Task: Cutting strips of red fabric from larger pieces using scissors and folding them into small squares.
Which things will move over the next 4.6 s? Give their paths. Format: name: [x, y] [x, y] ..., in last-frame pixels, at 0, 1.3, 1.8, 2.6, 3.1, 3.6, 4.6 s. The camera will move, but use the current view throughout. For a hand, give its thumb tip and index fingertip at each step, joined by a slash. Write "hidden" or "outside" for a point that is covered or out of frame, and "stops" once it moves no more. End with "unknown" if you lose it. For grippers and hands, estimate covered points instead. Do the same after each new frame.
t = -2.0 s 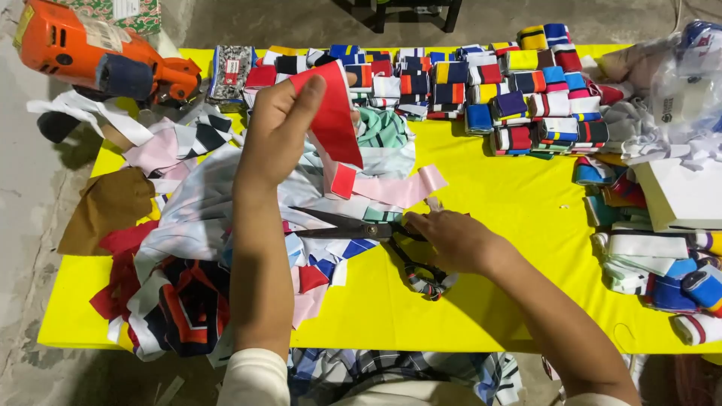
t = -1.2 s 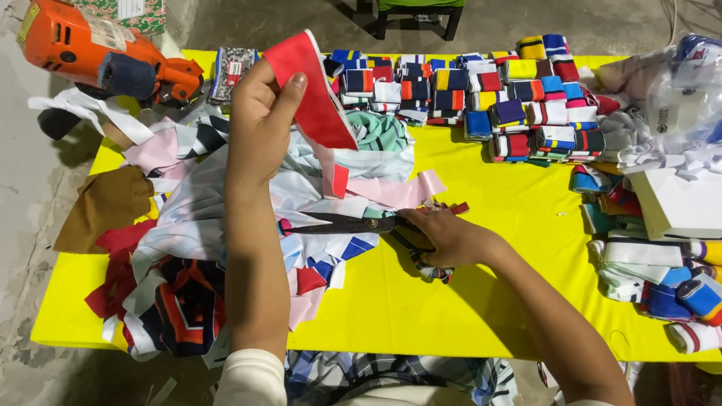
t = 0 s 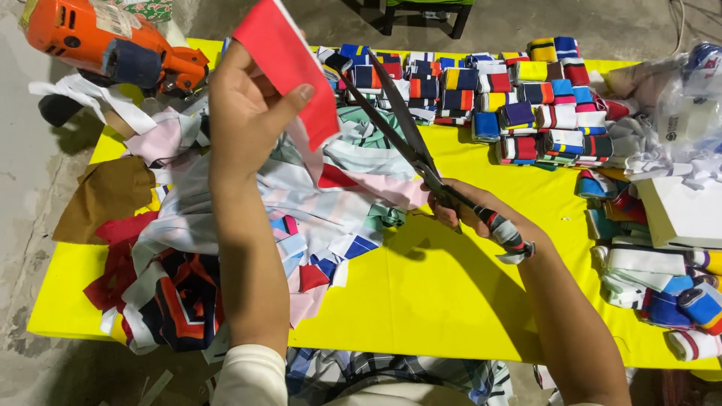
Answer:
red fabric strip with white edge: [293, 79] [362, 107] stops
large black scissors with cloth-wrapped handles: [426, 171] [410, 162] stops
left hand: [312, 87]/[286, 49] [380, 142]/[368, 99] [383, 145]/[346, 128] [382, 143]/[351, 123] [382, 144]/[359, 117] [379, 145]/[349, 120] [378, 148]/[362, 100]
right hand: [443, 200]/[419, 197] [425, 229]/[415, 176] [421, 224]/[413, 179] [421, 225]/[411, 185] [417, 227]/[409, 189] [418, 225]/[410, 192] [416, 224]/[413, 197]

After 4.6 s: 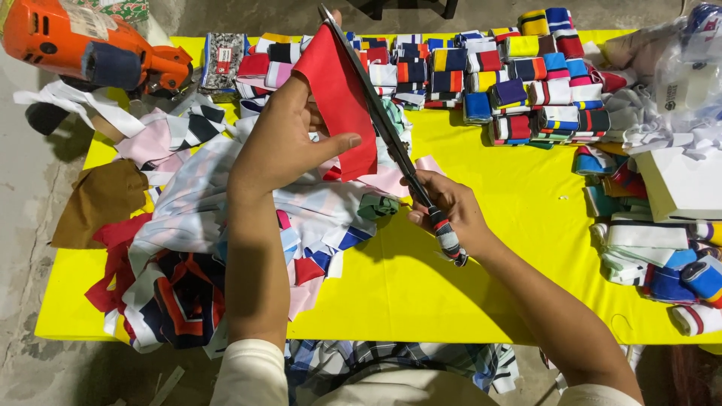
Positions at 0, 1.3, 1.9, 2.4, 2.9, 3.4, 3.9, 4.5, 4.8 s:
red fabric strip with white edge: [340, 99] [293, 107] [389, 107] [408, 147] [405, 164] [425, 178] [420, 166] [330, 83] [332, 94]
large black scissors with cloth-wrapped handles: [395, 149] [380, 217] [370, 227] stops
left hand: [360, 138]/[341, 90] [269, 61]/[304, 42] [394, 135]/[408, 137] [306, 66]/[323, 130] [363, 103]/[419, 120] [334, 84]/[338, 140] [393, 140]/[438, 171] [369, 124]/[339, 41] [359, 120]/[310, 32]
right hand: [406, 214]/[403, 187] [441, 237]/[399, 200] [396, 140]/[387, 133] [453, 166]/[445, 167] [425, 164]/[408, 159] [451, 175]/[437, 176] [442, 161]/[404, 123] [402, 165]/[397, 174] [415, 147]/[408, 146]

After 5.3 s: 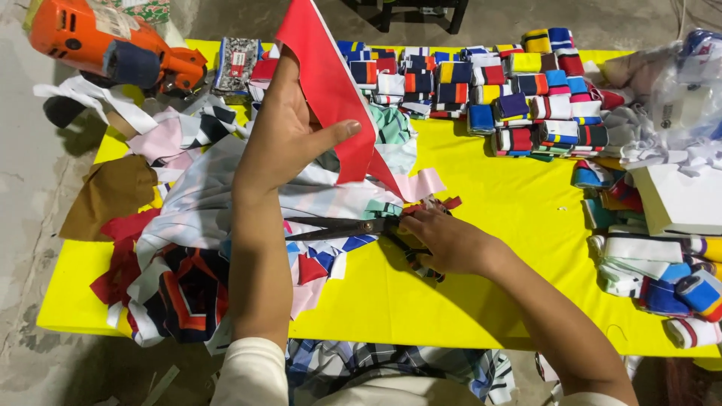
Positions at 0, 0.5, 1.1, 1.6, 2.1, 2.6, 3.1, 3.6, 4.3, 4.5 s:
red fabric strip with white edge: [332, 92] [345, 99] [316, 89] [316, 83] [296, 73] [306, 75] [340, 89] [335, 89] [328, 95] [341, 98]
large black scissors with cloth-wrapped handles: [381, 226] [381, 226] [419, 227] [449, 188] [425, 191] [416, 202] [421, 197] [410, 186] [387, 168] [389, 167]
left hand: [355, 119]/[316, 37] [351, 102]/[349, 65] [343, 111]/[295, 28] [345, 105]/[278, 21] [324, 96]/[235, 20] [335, 109]/[254, 23] [370, 120]/[331, 28] [365, 127]/[325, 27] [360, 128]/[317, 36] [369, 141]/[336, 79]
right hand: [418, 261]/[399, 223] [423, 254]/[393, 215] [462, 273]/[430, 208] [451, 250]/[439, 224] [458, 256]/[421, 226] [447, 264]/[413, 231] [442, 260]/[414, 224] [423, 252]/[405, 198] [392, 238]/[391, 193] [393, 240]/[390, 196]

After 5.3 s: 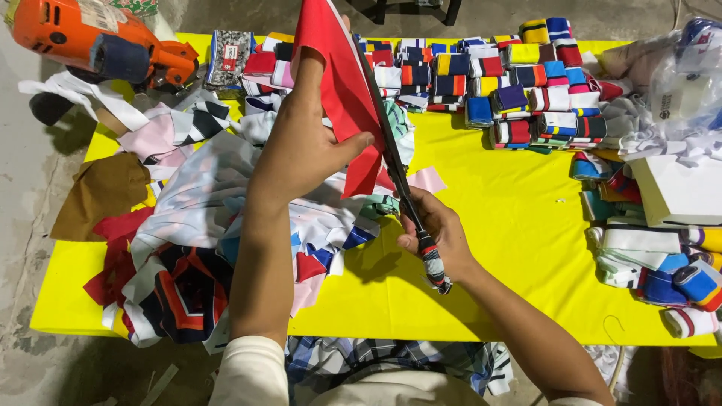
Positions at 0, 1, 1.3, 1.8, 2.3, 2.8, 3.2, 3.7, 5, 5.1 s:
red fabric strip with white edge: [344, 92] [346, 90] [345, 92] [346, 92] [349, 91] [346, 90] [340, 87] [304, 79] [379, 122] [392, 125]
large black scissors with cloth-wrapped handles: [394, 162] [396, 164] [397, 165] [399, 165] [402, 167] [401, 163] [403, 158] [452, 230] [418, 225] [418, 225]
left hand: [370, 137]/[337, 71] [373, 135]/[346, 55] [371, 136]/[340, 68] [373, 136]/[342, 60] [378, 135]/[352, 45] [375, 130]/[350, 38] [374, 125]/[340, 35] [340, 104]/[292, 16] [397, 155]/[401, 130] [410, 179]/[389, 169]
right hand: [396, 237]/[394, 193] [396, 233]/[397, 200] [396, 232]/[399, 202] [397, 233]/[399, 204] [398, 232]/[401, 204] [398, 229]/[400, 201] [413, 239]/[409, 196] [470, 289]/[476, 226] [443, 199]/[439, 151] [428, 169]/[424, 121]

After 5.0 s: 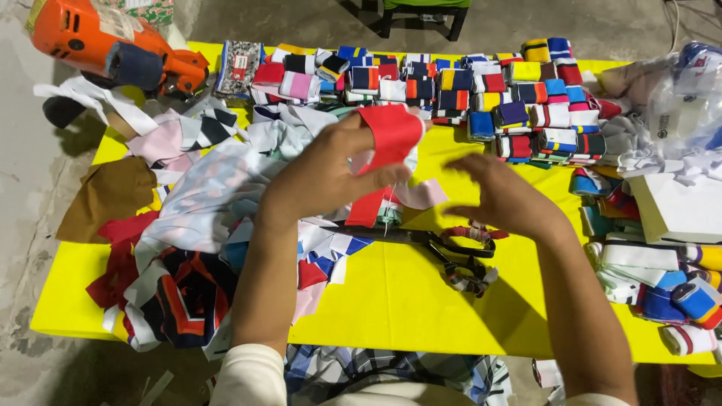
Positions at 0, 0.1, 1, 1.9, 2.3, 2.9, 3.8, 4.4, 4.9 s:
red fabric strip with white edge: [388, 141] [400, 144] [432, 183] [329, 111] [347, 127] [342, 111] [330, 103] [336, 105] [344, 113]
large black scissors with cloth-wrapped handles: [420, 238] [420, 238] [420, 238] [420, 238] [420, 238] [426, 241] [463, 246] [459, 230] [439, 229]
left hand: [405, 174]/[408, 149] [417, 197]/[396, 185] [415, 173]/[403, 214] [300, 68]/[335, 57] [341, 84]/[342, 120] [368, 121]/[337, 99] [358, 111]/[320, 27] [360, 112]/[325, 24] [371, 137]/[350, 36]
right hand: [446, 215]/[443, 167] [433, 186]/[430, 139] [443, 154]/[424, 160] [449, 158]/[446, 167] [453, 174]/[447, 164] [472, 279]/[445, 238] [492, 289]/[473, 256] [469, 256]/[461, 274] [477, 302]/[446, 276]

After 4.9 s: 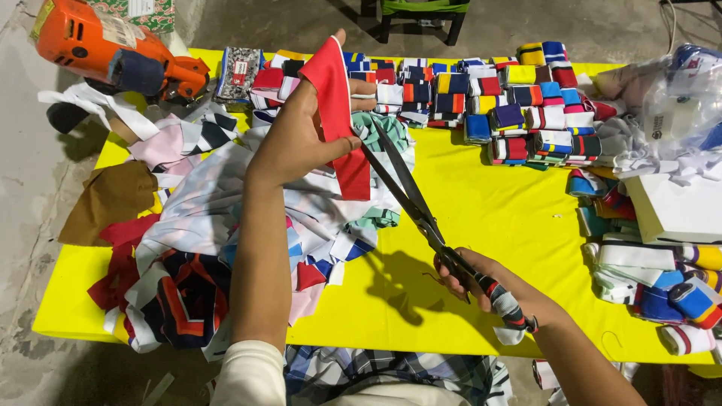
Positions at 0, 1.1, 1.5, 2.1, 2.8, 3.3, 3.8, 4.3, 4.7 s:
red fabric strip with white edge: [336, 115] [329, 133] [339, 135] [357, 122] [355, 109] [363, 112] [354, 134] [347, 129] [355, 121]
large black scissors with cloth-wrapped handles: [429, 228] [394, 206] [392, 191] [390, 182] [402, 184] [406, 183] [398, 184] [380, 194] [385, 191]
left hand: [362, 138]/[340, 41] [324, 89]/[326, 54] [326, 70]/[305, 112] [345, 83]/[352, 118] [372, 97]/[379, 121] [395, 102]/[396, 106] [345, 87]/[352, 116] [333, 84]/[334, 121] [340, 89]/[349, 116]
right hand: [469, 300]/[439, 275] [418, 235]/[406, 245] [411, 242]/[402, 228] [397, 251]/[388, 229] [403, 250]/[400, 227] [414, 236]/[404, 225] [411, 221]/[404, 224] [396, 243]/[391, 235] [399, 232]/[392, 235]

